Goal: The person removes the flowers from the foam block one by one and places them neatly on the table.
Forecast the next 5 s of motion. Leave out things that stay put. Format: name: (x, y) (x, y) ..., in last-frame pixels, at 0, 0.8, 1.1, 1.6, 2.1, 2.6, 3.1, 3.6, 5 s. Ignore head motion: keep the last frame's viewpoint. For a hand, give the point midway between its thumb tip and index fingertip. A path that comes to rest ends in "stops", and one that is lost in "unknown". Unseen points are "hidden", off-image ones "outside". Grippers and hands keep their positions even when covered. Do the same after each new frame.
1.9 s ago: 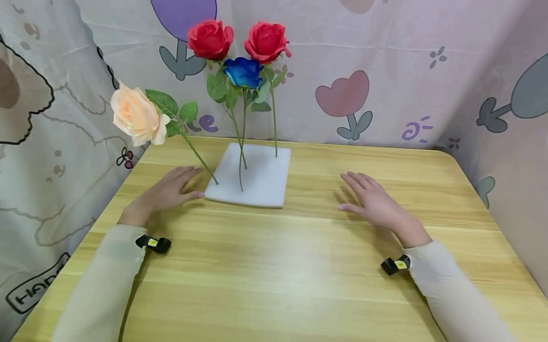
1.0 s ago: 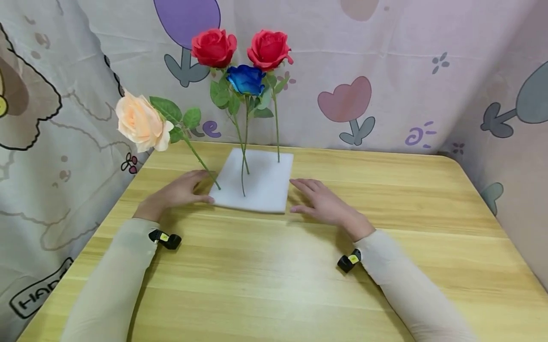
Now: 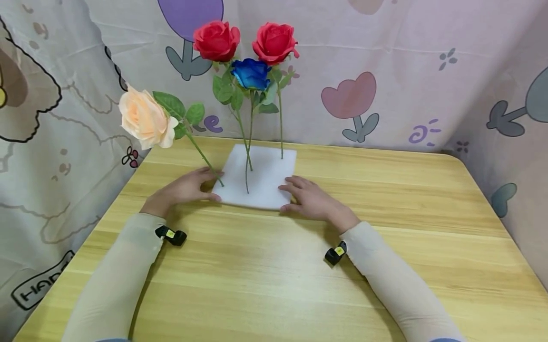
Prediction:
white foam block: (256, 176) (275, 182) (283, 183) (296, 184) (307, 182) stops
blue rose: (252, 101) (286, 107) (295, 107) (317, 109) (333, 106) (340, 105) stops
peach rose: (164, 124) (196, 135) (210, 134) (234, 137) (252, 135) (260, 137) stops
left hand: (215, 187) (234, 195) (242, 197) (255, 197) (268, 195) (272, 193) stops
right hand: (275, 198) (296, 204) (305, 203) (320, 204) (331, 201) (334, 198) (318, 174) (314, 176) (304, 191)

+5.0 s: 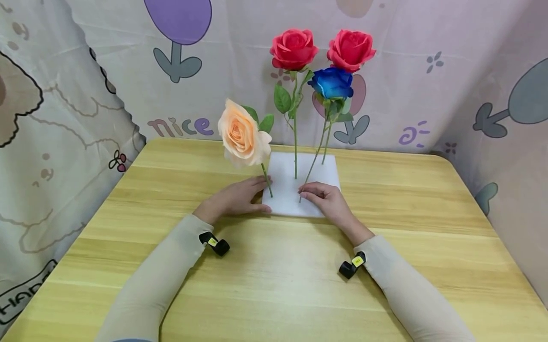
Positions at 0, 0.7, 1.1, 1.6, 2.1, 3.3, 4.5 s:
blue rose: (329, 109) (329, 110) (342, 105) (346, 102) (344, 94) (368, 94) (385, 114)
right hand: (296, 193) (296, 190) (298, 189) (300, 188) (305, 186) (340, 190) (362, 198)

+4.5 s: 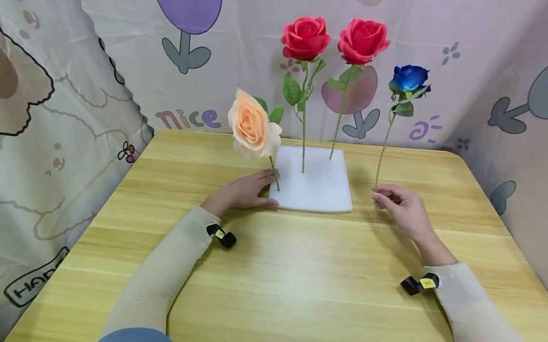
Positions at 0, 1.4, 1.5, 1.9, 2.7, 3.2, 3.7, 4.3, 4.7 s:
blue rose: (398, 107) (371, 150) (369, 152) (360, 161) (349, 169) stops
right hand: (372, 194) (365, 204) (364, 205) (363, 210) (360, 215) (356, 220) (358, 222) (361, 218) (363, 216)

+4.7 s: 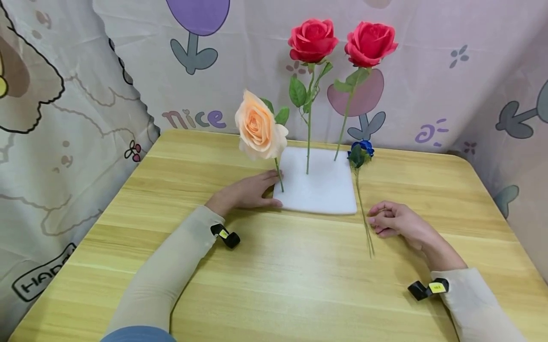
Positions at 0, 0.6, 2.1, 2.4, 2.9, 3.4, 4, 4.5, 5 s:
right hand: (368, 218) (367, 214) (317, 191) (298, 189) (286, 183) (279, 180) (274, 182) stops

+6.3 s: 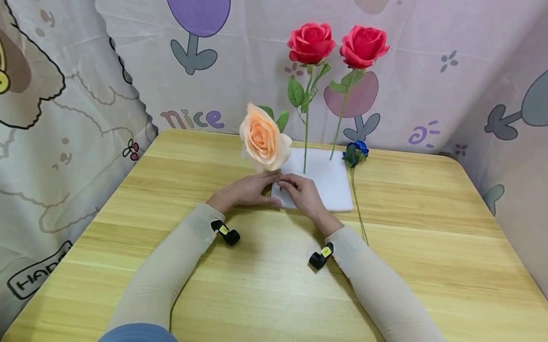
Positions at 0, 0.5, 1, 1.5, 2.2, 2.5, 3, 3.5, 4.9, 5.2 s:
peach rose: (267, 145) (272, 145) (278, 147) (312, 115) (276, 127) (268, 120) (279, 117) (274, 105) (320, 116) (335, 115)
right hand: (273, 182) (273, 181) (274, 181) (275, 178) (275, 178) (276, 177) (279, 177) (288, 181) (324, 194) (333, 194)

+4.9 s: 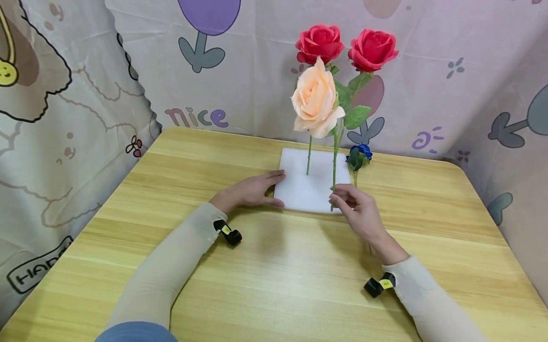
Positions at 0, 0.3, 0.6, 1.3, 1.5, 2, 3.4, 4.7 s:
peach rose: (327, 118) (343, 117) (356, 118) (404, 114) (404, 116) (406, 124) (395, 159) (385, 179)
right hand: (328, 196) (338, 196) (344, 199) (354, 199) (358, 201) (365, 207) (380, 227) (385, 233)

